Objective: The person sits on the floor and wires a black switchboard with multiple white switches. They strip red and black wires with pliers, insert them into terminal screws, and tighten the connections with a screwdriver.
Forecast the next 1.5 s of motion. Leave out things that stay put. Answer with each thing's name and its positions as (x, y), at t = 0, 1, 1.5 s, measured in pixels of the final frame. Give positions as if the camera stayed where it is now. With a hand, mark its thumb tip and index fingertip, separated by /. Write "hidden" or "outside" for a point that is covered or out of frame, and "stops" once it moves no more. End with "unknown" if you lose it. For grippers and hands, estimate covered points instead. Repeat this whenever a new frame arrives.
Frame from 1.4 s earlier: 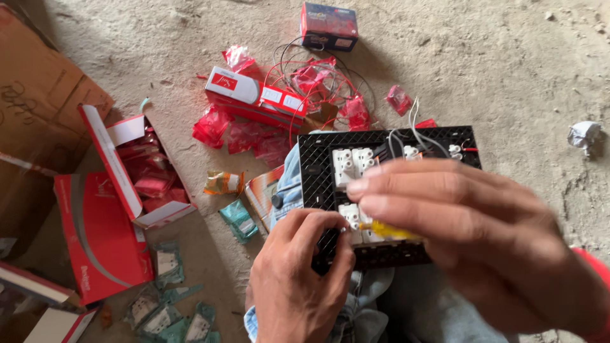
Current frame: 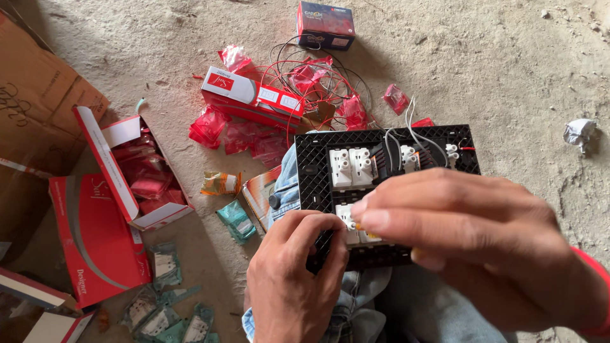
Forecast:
yellow screwdriver: (372, 232) (381, 234) (385, 234)
right hand: (415, 243)/(379, 214) (392, 247)/(378, 210) (388, 254)/(374, 212)

